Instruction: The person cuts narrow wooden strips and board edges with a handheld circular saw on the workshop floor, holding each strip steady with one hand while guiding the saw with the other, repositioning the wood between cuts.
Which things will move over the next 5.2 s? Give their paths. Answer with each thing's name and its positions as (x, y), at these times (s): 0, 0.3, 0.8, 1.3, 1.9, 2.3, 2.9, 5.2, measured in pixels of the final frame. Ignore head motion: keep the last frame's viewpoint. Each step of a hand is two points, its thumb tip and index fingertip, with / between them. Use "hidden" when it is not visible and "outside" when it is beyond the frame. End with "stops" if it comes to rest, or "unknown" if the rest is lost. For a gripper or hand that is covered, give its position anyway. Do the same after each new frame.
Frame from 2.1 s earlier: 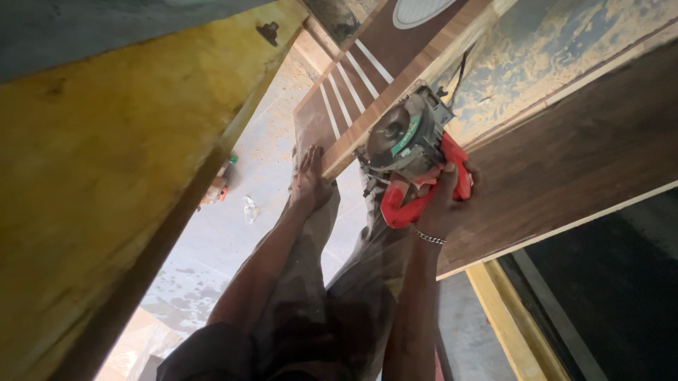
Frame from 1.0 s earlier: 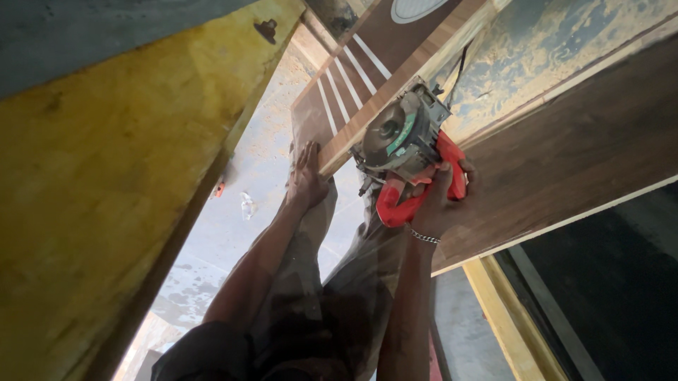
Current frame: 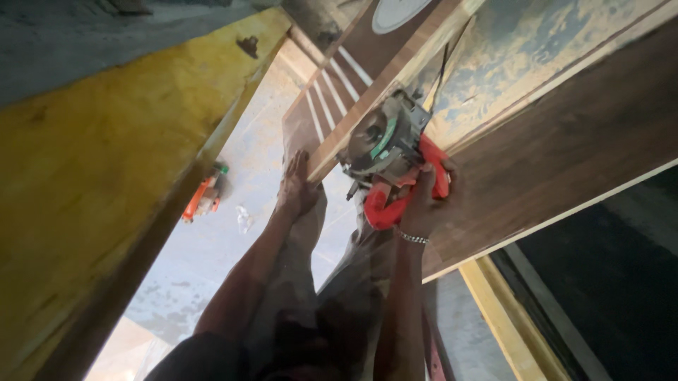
red-handled circular saw: (392, 157) (411, 164) (441, 176) (394, 208) (417, 254) (430, 245) (449, 243) (445, 247)
brown door panel with floral design and white stripes: (362, 76) (347, 72) (293, 45) outside (470, 208) (483, 203) (504, 194) (466, 194)
left hand: (315, 180)/(300, 152) (293, 181)/(286, 147) (237, 155)/(227, 119) (166, 136)/(141, 118) (480, 156)/(511, 163) unknown
right hand: (431, 167)/(440, 162) (462, 184)/(471, 177) (474, 212)/(473, 196) (408, 251)/(408, 242) (417, 291)/(411, 290) (428, 278)/(421, 280) (452, 275)/(445, 280) (437, 272)/(434, 274)

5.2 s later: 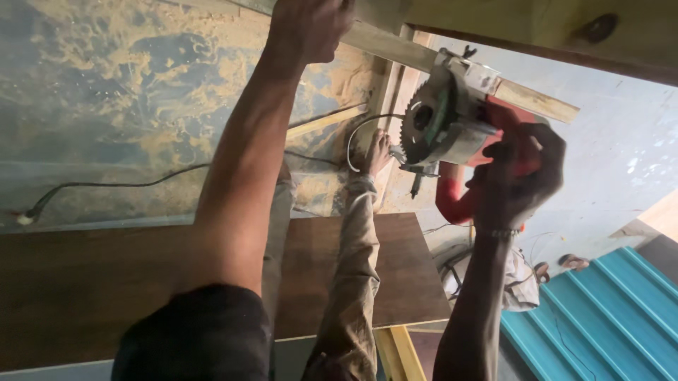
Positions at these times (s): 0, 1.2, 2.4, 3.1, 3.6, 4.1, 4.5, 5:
red-handled circular saw: (466, 127) (455, 124) (450, 121) (455, 131) (446, 150) (447, 144) (456, 141) (462, 147)
brown door panel with floral design and white stripes: (376, 40) hidden (352, 59) (352, 62) (349, 70) stops
right hand: (512, 138)/(519, 134) (506, 124)/(514, 124) (505, 124)/(512, 120) (504, 137)/(508, 134) (493, 155)/(499, 151) (488, 152)/(492, 151) (498, 151)/(503, 151) (507, 156)/(509, 156)

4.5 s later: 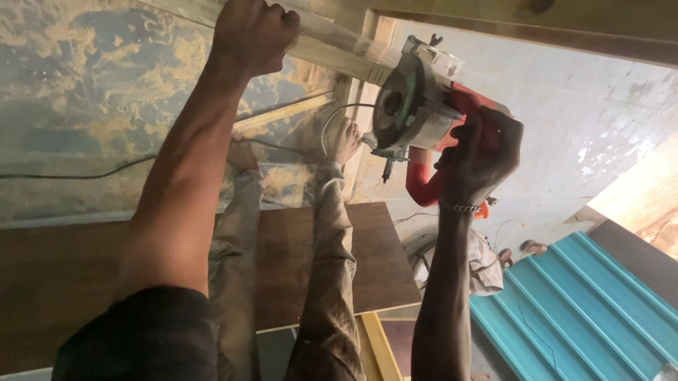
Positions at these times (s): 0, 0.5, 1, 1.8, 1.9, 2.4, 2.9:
red-handled circular saw: (431, 109) (437, 115) (446, 120) (453, 118) (451, 122) (452, 124) (458, 123)
right hand: (473, 117)/(478, 117) (481, 122)/(483, 122) (487, 129)/(493, 127) (494, 129)/(500, 129) (492, 131)/(499, 132) (494, 132)/(501, 134) (500, 130)/(507, 132)

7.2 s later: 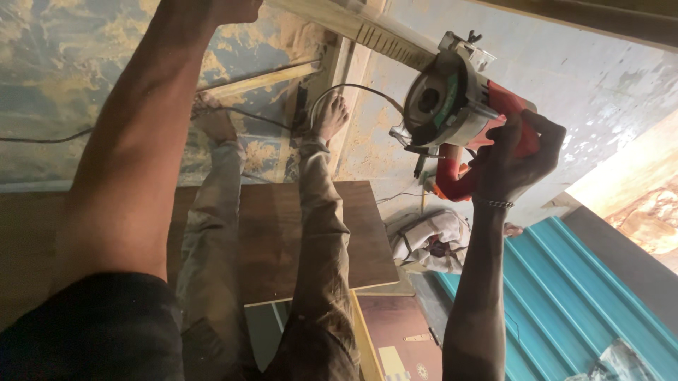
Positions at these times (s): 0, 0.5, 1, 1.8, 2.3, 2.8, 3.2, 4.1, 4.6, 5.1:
red-handled circular saw: (464, 111) (464, 108) (464, 109) (461, 114) (454, 123) (440, 160) (347, 178) (335, 155) (332, 151) (333, 149)
brown door panel with floral design and white stripes: hidden hidden (311, 12) (299, 8) outside outside outside outside outside outside
right hand: (514, 116)/(522, 117) (513, 117)/(520, 119) (509, 113)/(518, 117) (501, 114)/(509, 121) (482, 135)/(491, 129) (468, 151)/(473, 141) (396, 215)/(389, 210) (371, 196)/(369, 197) (369, 194)/(367, 194) (366, 191)/(364, 193)

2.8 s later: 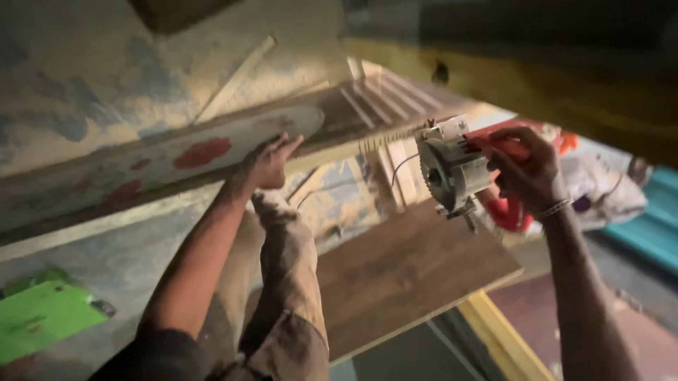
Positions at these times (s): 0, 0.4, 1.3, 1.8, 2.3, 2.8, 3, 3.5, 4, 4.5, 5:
red-handled circular saw: (471, 173) (403, 222) (388, 207) stops
brown door panel with floral design and white stripes: (217, 157) (195, 158) (204, 168) (203, 167) (205, 165) (207, 167) (207, 167) (210, 170) stops
left hand: (276, 172)/(298, 136) (273, 183)/(292, 140) (279, 186)/(293, 155) (271, 186)/(289, 153) (272, 187)/(290, 153) (277, 185)/(293, 154) (279, 186)/(293, 154) (279, 189)/(294, 156) (276, 190)/(293, 157) (281, 190)/(292, 157) (285, 187)/(291, 157)
right hand: (491, 154)/(492, 142) (457, 233)/(452, 229) (431, 225)/(432, 224) (427, 226)/(428, 223) (424, 224)/(425, 223) (424, 223)/(427, 224) (424, 223)/(427, 224) (423, 226)/(425, 226) stops

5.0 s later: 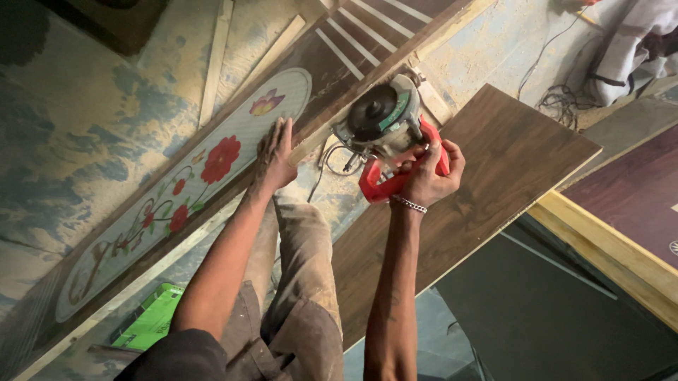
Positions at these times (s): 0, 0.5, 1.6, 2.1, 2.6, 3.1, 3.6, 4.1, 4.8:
red-handled circular saw: (392, 133) (397, 128) (404, 115) (411, 109) (414, 103) (410, 131) (411, 150) (410, 136) (382, 182)
left hand: (294, 150)/(286, 117) (288, 157)/(283, 117) (283, 158)/(275, 117) (281, 159)/(274, 115) (281, 157)/(274, 114) (281, 149)/(272, 111) (247, 179)/(244, 143) (245, 177)/(243, 144) (233, 200)/(213, 164)
right hand: (437, 140)/(443, 140) (444, 134)/(449, 133) (455, 121)/(460, 122) (462, 115)/(467, 115) (467, 108)/(473, 110) (461, 143)/(466, 141) (456, 162)/(462, 159) (459, 147)/(465, 141) (410, 206)/(417, 200)

